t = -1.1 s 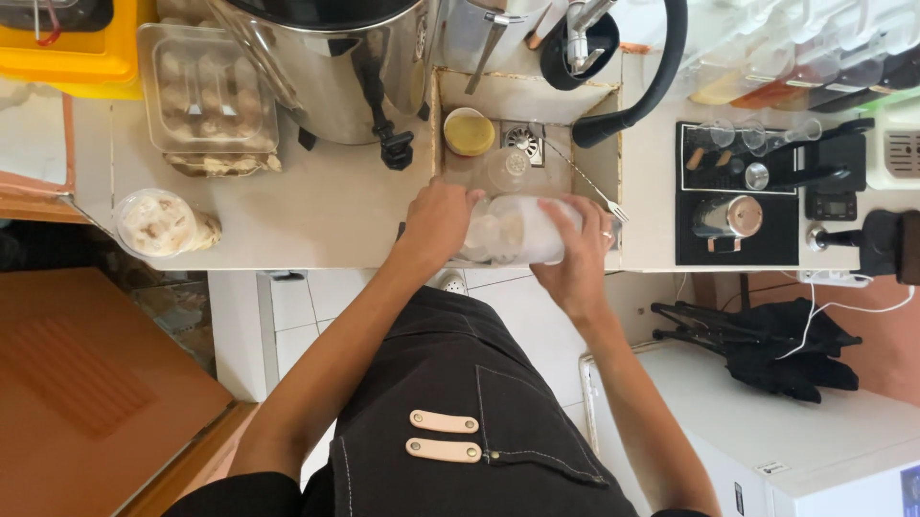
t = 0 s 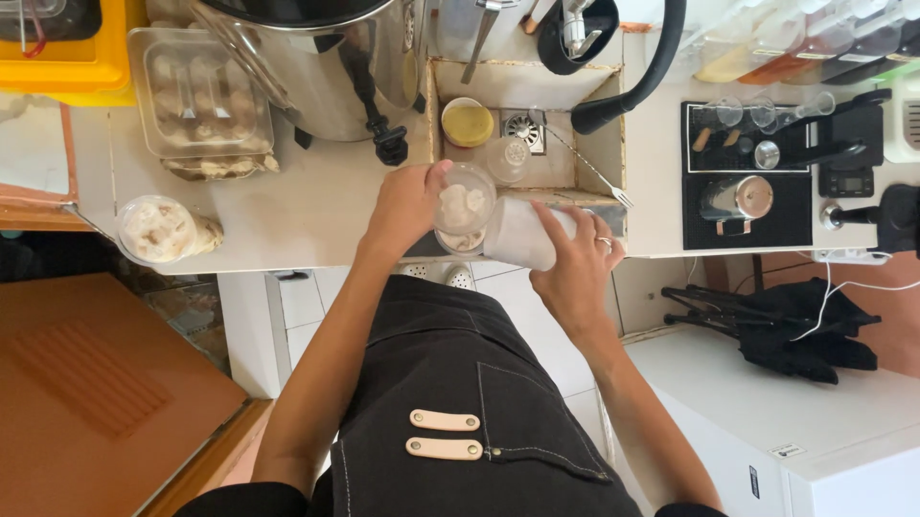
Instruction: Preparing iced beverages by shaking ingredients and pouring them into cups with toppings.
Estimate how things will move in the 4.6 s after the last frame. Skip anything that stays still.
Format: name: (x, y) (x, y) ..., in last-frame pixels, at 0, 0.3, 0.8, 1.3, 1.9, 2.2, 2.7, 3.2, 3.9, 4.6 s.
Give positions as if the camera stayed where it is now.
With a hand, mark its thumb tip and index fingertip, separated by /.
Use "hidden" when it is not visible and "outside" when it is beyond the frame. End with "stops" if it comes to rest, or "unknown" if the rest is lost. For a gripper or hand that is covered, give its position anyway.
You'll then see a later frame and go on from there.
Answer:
frosted plastic shaker: (535, 234) (531, 235) (531, 229) (533, 228) (549, 241) (587, 212) (623, 159) (568, 131) (552, 129) (552, 129)
clear shaker strainer lid: (463, 198) (459, 196) (459, 191) (460, 189) (535, 192) (604, 191) (633, 152) (573, 125) (558, 123) (558, 123)
plastic cup of iced coffee: (461, 236) (461, 236) (461, 236) (461, 236) (461, 236) (461, 236) (461, 236) (461, 236) (461, 236) (494, 201)
plastic cup of pale iced milk drink: (164, 231) (164, 231) (164, 231) (164, 231) (164, 231) (164, 231) (164, 231) (164, 231) (164, 231) (198, 225)
left hand: (448, 162)/(439, 187) (445, 161)/(438, 190) (443, 155)/(438, 185) (445, 152)/(438, 185) (526, 148)/(515, 160) (599, 151)/(585, 159) (538, 142)/(530, 138) (450, 219)/(453, 209) (329, 311)/(313, 309) (240, 210)/(159, 227)
right hand: (542, 273)/(534, 207) (550, 270)/(528, 206) (545, 267)/(526, 197) (541, 273)/(540, 197) (529, 274)/(572, 214) (555, 239)/(621, 189) (601, 187)/(637, 138) (560, 164)/(568, 124) (559, 225)/(564, 194) (472, 231)/(494, 173)

